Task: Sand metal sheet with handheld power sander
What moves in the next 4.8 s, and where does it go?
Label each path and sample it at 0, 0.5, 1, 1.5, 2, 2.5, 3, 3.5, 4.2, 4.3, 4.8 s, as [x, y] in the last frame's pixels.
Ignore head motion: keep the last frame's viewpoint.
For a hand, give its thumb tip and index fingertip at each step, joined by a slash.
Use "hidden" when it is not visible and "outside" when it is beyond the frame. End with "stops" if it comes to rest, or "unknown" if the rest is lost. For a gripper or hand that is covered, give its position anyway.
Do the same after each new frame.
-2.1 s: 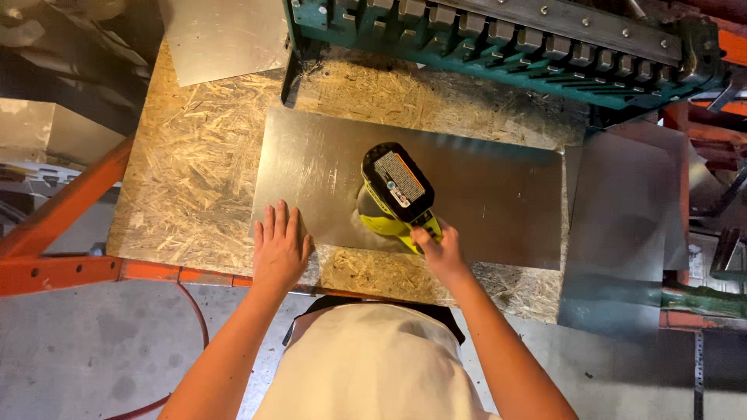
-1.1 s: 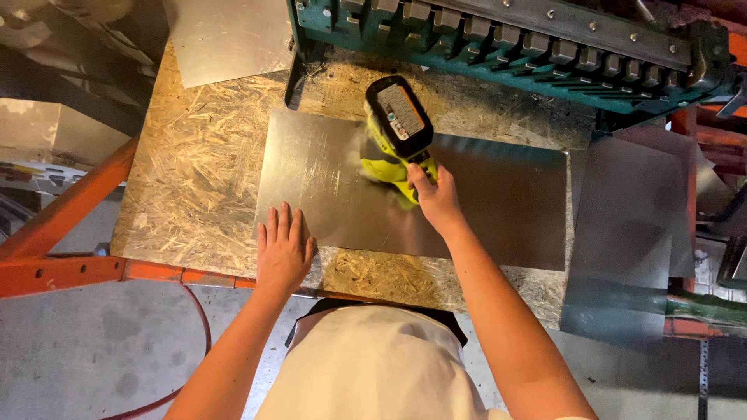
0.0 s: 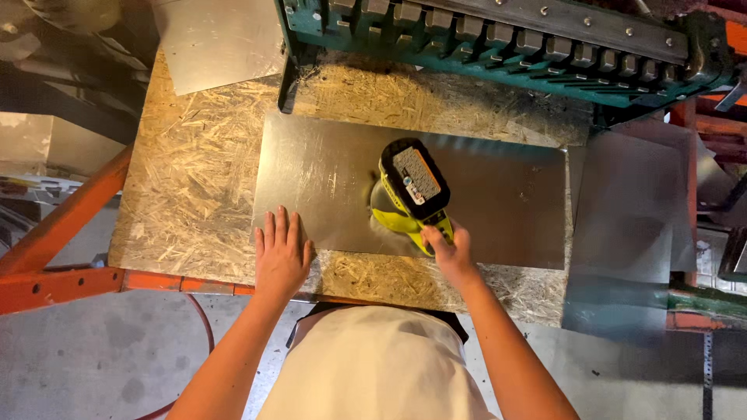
yellow-green cordless power sander: [411, 195] [404, 220] [425, 224] [448, 194] [438, 158] [457, 139] [483, 158] [473, 198] [478, 225] [481, 227] [508, 203]
right hand: [427, 222]/[425, 241] [426, 252]/[427, 269] [447, 260]/[443, 274] [460, 226]/[455, 243] [452, 183]/[448, 201] [469, 164]/[464, 176] [488, 184]/[479, 201] [483, 229]/[475, 243] [494, 259]/[487, 271] [495, 260]/[490, 271] [518, 230]/[504, 245]

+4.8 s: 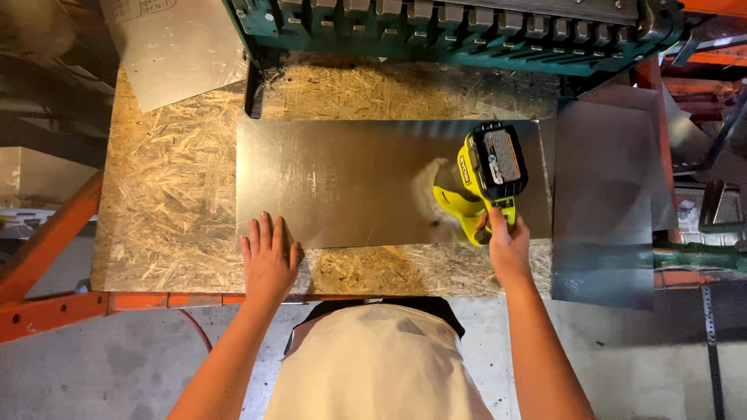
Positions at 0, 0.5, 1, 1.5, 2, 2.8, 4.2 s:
yellow-green cordless power sander: [483, 181] [478, 142] [490, 124] [519, 143] [509, 174] [511, 205] [519, 143]
right hand: [496, 206]/[485, 223] [489, 166]/[484, 175] [504, 147]/[498, 161] [530, 164]/[515, 180] [525, 197]/[509, 215] [529, 231]/[514, 252] [537, 165]/[525, 183]

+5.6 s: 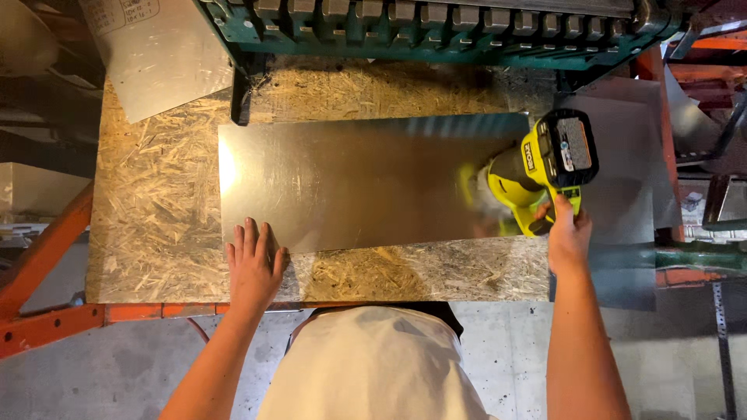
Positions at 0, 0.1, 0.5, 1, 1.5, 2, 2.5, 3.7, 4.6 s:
yellow-green cordless power sander: [542, 170] [542, 177] [546, 195] [553, 207] [537, 194] [514, 155] [469, 132] [468, 192] [437, 180]
right hand: [561, 196]/[545, 215] [562, 205]/[547, 224] [564, 221]/[552, 234] [578, 233]/[572, 243] [558, 221]/[539, 242] [534, 175]/[521, 195] [483, 152]/[478, 165] [483, 218]/[472, 234] [455, 207]/[449, 223]

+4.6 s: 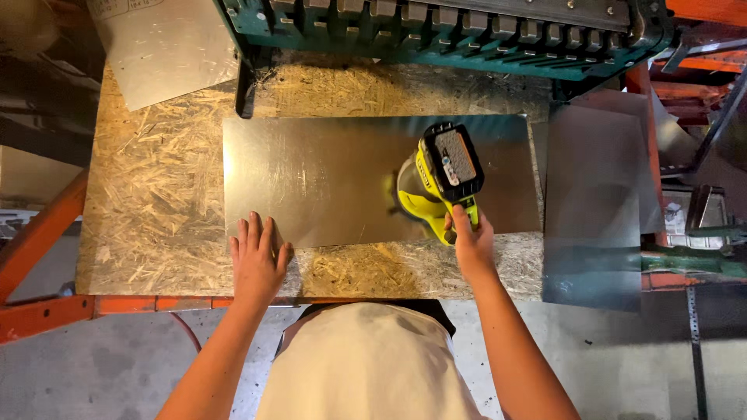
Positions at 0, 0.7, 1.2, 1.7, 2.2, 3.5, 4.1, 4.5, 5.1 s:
yellow-green cordless power sander: [441, 180] [441, 126] [405, 121] [396, 145] [405, 167] [361, 160] [353, 122] [317, 131] [306, 163]
left hand: [288, 246]/[270, 219] [290, 245]/[272, 217] [290, 245]/[271, 218] [290, 244]/[271, 217] [290, 244]/[272, 217] [290, 244]/[272, 217] [291, 244]/[272, 218] [290, 245]/[272, 218] [266, 255]/[254, 233]
right hand: [459, 207]/[451, 222] [452, 148]/[447, 162] [415, 142]/[414, 169] [406, 167]/[406, 195] [417, 193]/[416, 217] [374, 186]/[379, 209] [368, 141]/[372, 166] [332, 153]/[343, 180] [328, 188]/[340, 211]

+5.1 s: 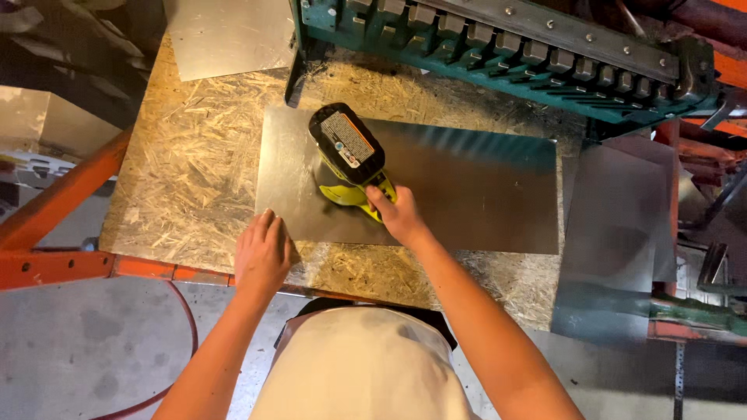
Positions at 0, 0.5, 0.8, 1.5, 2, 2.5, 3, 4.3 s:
yellow-green cordless power sander: [348, 159] [356, 176] [349, 187] [318, 183] [307, 158] [293, 127] [286, 149] [302, 200]
left hand: [288, 241]/[280, 218] [289, 259]/[281, 229] [289, 262]/[281, 231] [290, 262]/[281, 232] [290, 266]/[283, 234] [291, 266]/[285, 234] [291, 270]/[285, 234] [273, 273]/[267, 243]
right hand: [366, 186]/[372, 210] [373, 203]/[376, 227] [369, 216]/[384, 236] [342, 207]/[363, 234] [326, 180]/[349, 201] [309, 152]/[324, 181] [305, 172]/[328, 199] [335, 231]/[335, 230]

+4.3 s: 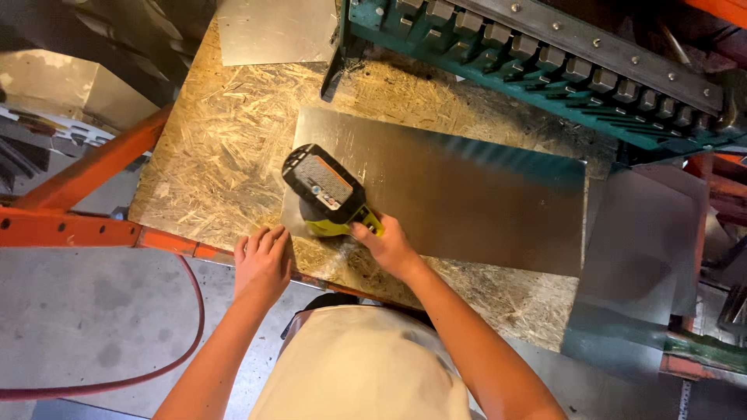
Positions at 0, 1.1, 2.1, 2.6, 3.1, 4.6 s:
yellow-green cordless power sander: [327, 194] [344, 139] [383, 158] [386, 182] [379, 205] [426, 160]
left hand: [289, 262]/[287, 232] [308, 261]/[314, 232] [312, 264]/[315, 232] [310, 261]/[313, 231] [311, 265]/[313, 231] [336, 244]/[336, 209]
right hand: [357, 227]/[355, 227] [367, 159]/[380, 180] [396, 185]/[399, 208] [402, 211]/[405, 232] [402, 238]/[408, 257] [442, 184]/[436, 208]

